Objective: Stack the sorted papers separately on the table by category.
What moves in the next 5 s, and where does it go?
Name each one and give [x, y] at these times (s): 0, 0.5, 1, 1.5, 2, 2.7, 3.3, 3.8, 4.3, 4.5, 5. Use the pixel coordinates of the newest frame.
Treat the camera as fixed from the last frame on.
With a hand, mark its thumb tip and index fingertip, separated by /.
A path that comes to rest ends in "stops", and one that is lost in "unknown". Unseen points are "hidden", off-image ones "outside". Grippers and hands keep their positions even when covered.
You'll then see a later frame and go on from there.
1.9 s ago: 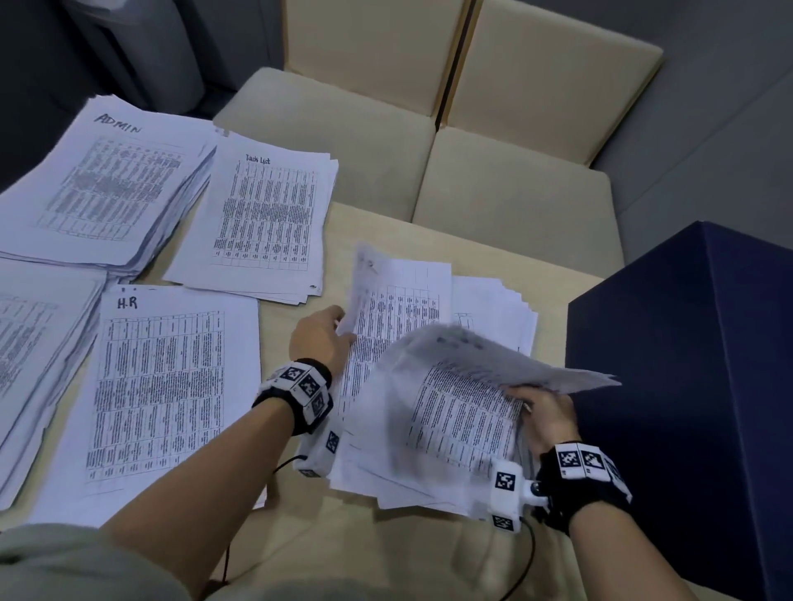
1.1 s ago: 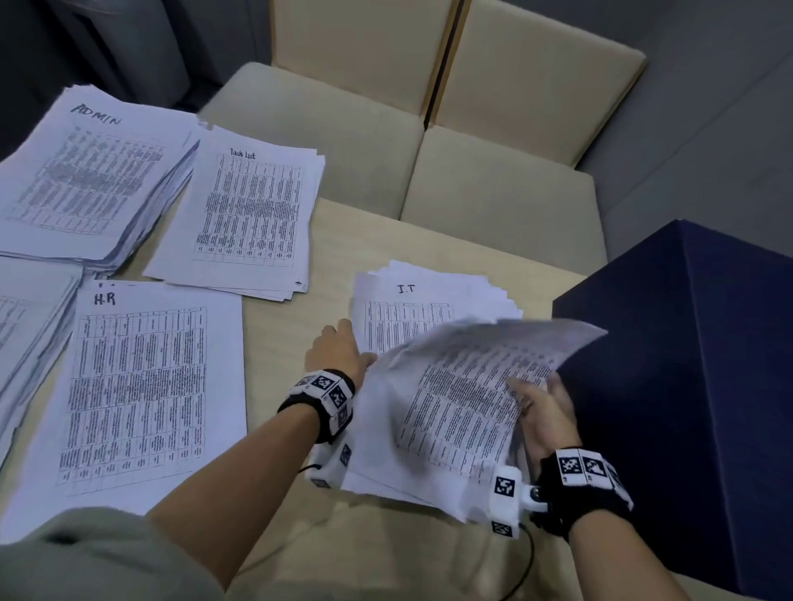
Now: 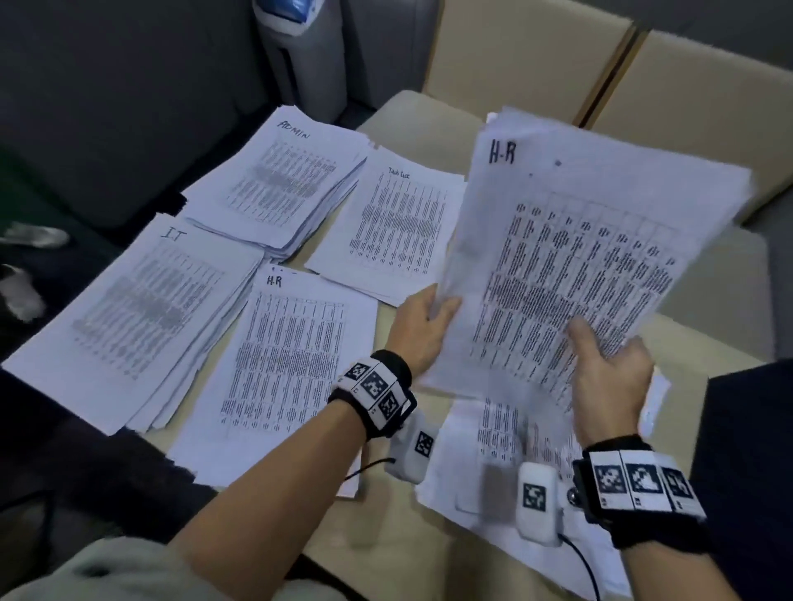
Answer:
bunch of printed sheets marked H.R: [572, 275] [290, 364] stops
printed sheet marked IT: [508, 440] [508, 440] [508, 440] [508, 440] [553, 426] [468, 314] [164, 327] [170, 310] stops
thick bunch of printed sheets marked H.R: hidden hidden hidden hidden hidden [570, 389] [570, 389] [570, 389] [570, 389] [521, 432] [567, 429]
left hand: [457, 295]/[453, 303] [220, 352]/[215, 358] [326, 300]/[320, 298] [479, 376]/[473, 362] [480, 379]/[482, 366] [420, 300]/[417, 309] [100, 301]/[86, 311] [241, 264]/[237, 263] [486, 378]/[467, 364] [484, 387]/[470, 379] [488, 391]/[467, 387]
right hand: [585, 314]/[599, 311] [412, 373]/[423, 373] [474, 376]/[482, 373] [569, 421]/[616, 431] [606, 467]/[601, 453] [536, 376]/[527, 377] [426, 372]/[431, 380] [458, 372]/[452, 374] [583, 431]/[623, 451] [595, 439]/[622, 446] [657, 471]/[672, 438]

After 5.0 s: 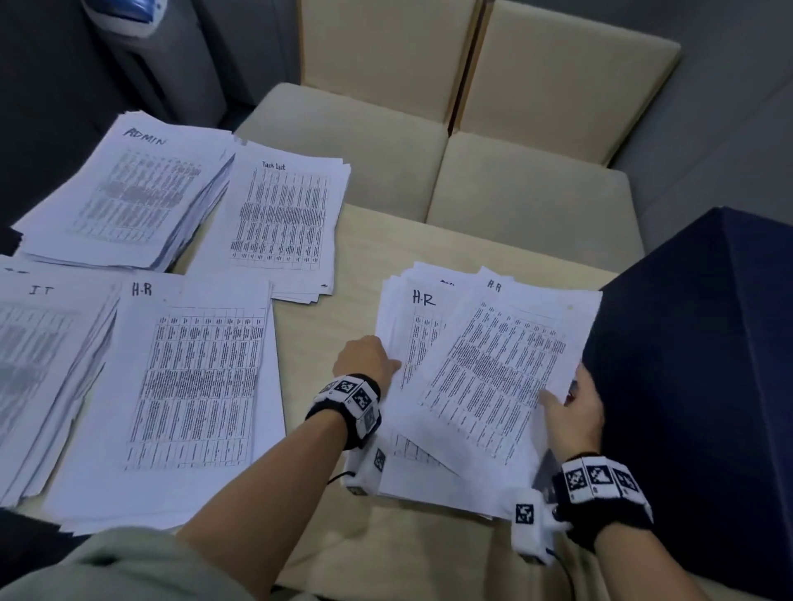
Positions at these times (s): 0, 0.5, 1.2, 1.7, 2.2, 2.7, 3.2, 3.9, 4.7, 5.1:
thick bunch of printed sheets marked H.R: [489, 378] [476, 391] [487, 402] [472, 414] [460, 394] [488, 403] [464, 394] [477, 397] [465, 399] [473, 274]
left hand: [397, 361]/[377, 362] [394, 348]/[375, 358] [399, 387]/[425, 382] [396, 352]/[377, 361] [373, 361]/[387, 360] [400, 357]/[374, 348] [387, 344]/[381, 357] [361, 332]/[352, 339] [370, 357]/[385, 319] [415, 268]/[405, 289]
right hand: [549, 391]/[556, 359] [527, 401]/[525, 385] [520, 405]/[527, 374] [532, 401]/[527, 387] [515, 386]/[509, 368] [540, 396]/[540, 372] [515, 383]/[511, 363] [531, 386]/[534, 376] [531, 377]/[534, 356] [520, 269]/[513, 267]

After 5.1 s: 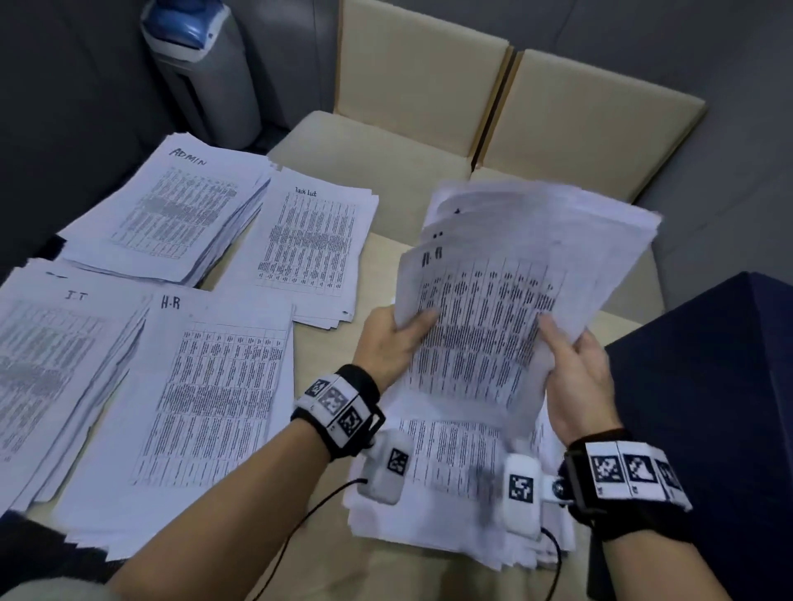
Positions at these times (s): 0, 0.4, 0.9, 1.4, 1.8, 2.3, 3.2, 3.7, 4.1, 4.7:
thick bunch of printed sheets marked H.R: [496, 316] [500, 299] [280, 343] [199, 410] stops
printed sheet with red TASKLIST heading: [452, 456] [452, 456] [452, 456] [452, 456] [452, 456] [456, 416] [454, 370] [145, 205] [170, 202] outside
left hand: [442, 309]/[428, 326] [418, 331]/[415, 342] [214, 360]/[209, 363] [131, 406]/[108, 370] [323, 386]/[320, 374] [385, 389]/[385, 392] [378, 344]/[369, 357] [68, 181]/[68, 186] [107, 175]/[100, 180] outside
right hand: [545, 317]/[537, 314] [498, 342]/[497, 345] [381, 363]/[370, 376] [334, 427]/[337, 422] [460, 441]/[465, 439] [486, 409]/[506, 406] [479, 387]/[481, 382] [340, 361]/[340, 361] [334, 372]/[340, 372] [333, 368]/[340, 370]

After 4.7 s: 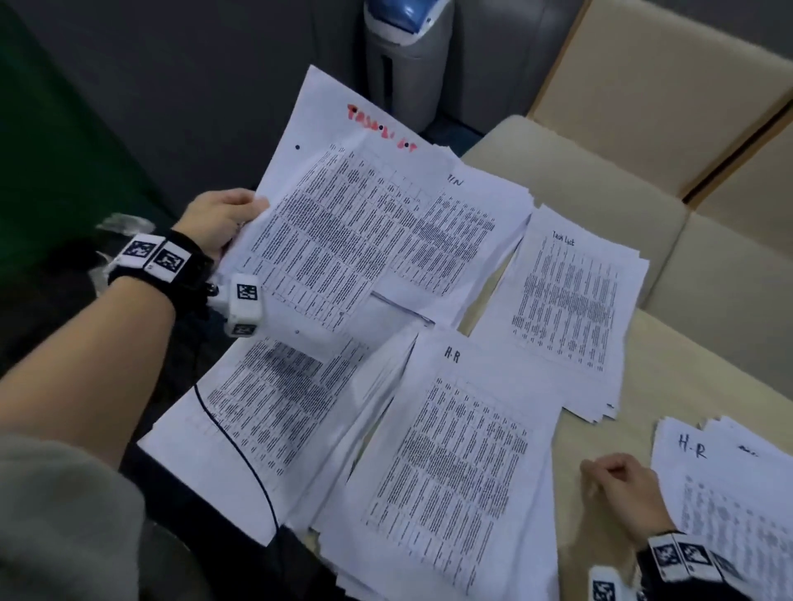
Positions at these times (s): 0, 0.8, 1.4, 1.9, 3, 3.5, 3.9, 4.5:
printed sheet with red TASKLIST heading: [325, 223] [555, 297] [563, 304] stops
thin bunch of printed sheets marked H.R: [731, 520] [731, 520] [731, 520] outside outside outside outside [448, 468]
left hand: [270, 203]/[274, 211] [504, 278]/[499, 270] [656, 503]/[630, 488] [661, 530]/[656, 544] [703, 541]/[683, 514] outside [679, 491]/[672, 480] [383, 440]/[369, 412]
right hand: [583, 465]/[593, 472] [748, 576]/[749, 578] [764, 600]/outside outside outside outside outside [587, 561]/[596, 545]

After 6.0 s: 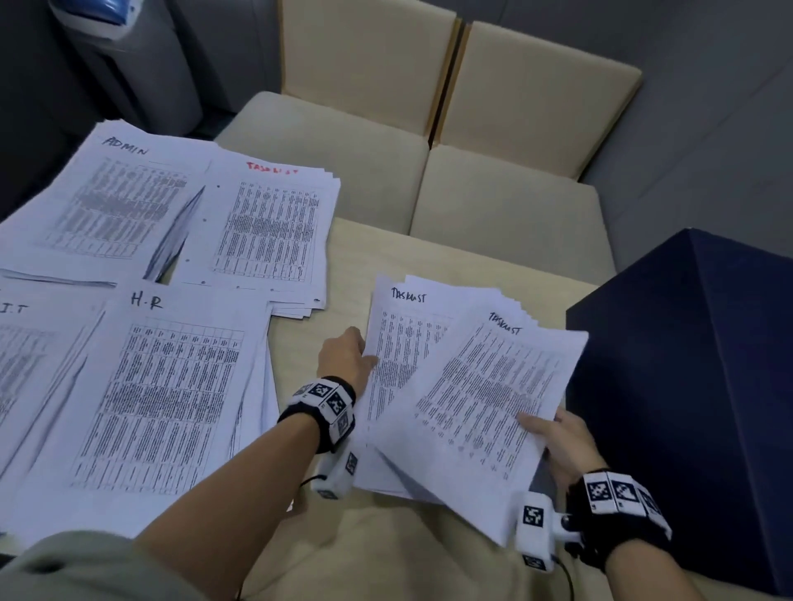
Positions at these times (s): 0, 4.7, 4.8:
bunch of printed sheets with black TASKLIST heading: [483, 399] [473, 398] [470, 365]
left hand: [375, 354]/[359, 353] [409, 352]/[419, 346] [411, 324]/[408, 336]
right hand: [519, 422]/[519, 406] [544, 367]/[496, 388] [523, 364]/[506, 354]

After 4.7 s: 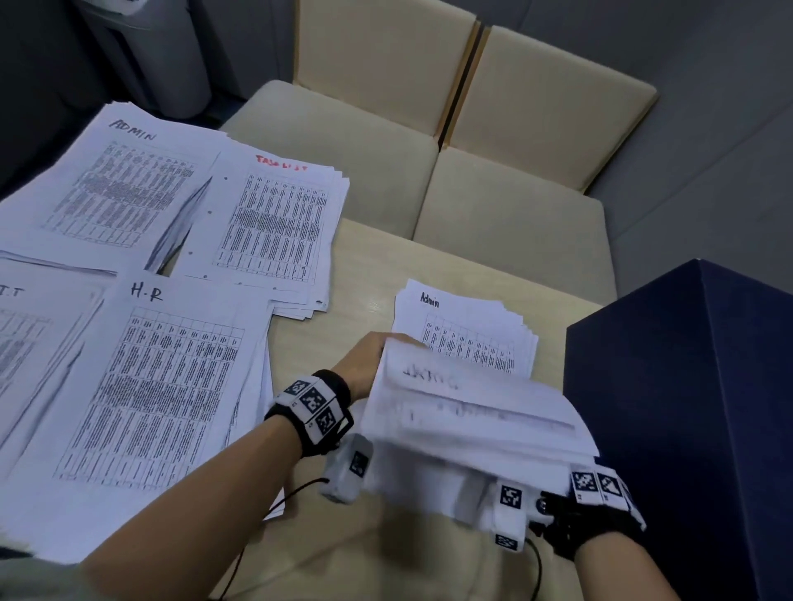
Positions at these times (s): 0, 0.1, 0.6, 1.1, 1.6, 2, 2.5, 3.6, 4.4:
bunch of printed sheets with black TASKLIST heading: [471, 415] [472, 381] [482, 323] [355, 264] [117, 269] [4, 242] [175, 218] [270, 230] [270, 230]
printed sheets marked Admin: [468, 337] [468, 337] [468, 337] [468, 337] [468, 337] [468, 337] [468, 337] [468, 337] [530, 471]
left hand: [409, 363]/[420, 358] [414, 336]/[410, 348] [406, 318]/[398, 306] [236, 313]/[250, 316] outside outside [50, 252]/[70, 252] [375, 365]/[362, 353] [408, 404]/[408, 399]
right hand: [543, 387]/[494, 405] [522, 383]/[506, 371] [456, 369]/[473, 353] [361, 308]/[364, 309] [291, 390]/[301, 398] [285, 389]/[298, 398] [278, 383]/[285, 386] [475, 403]/[519, 429] [526, 434]/[530, 431]

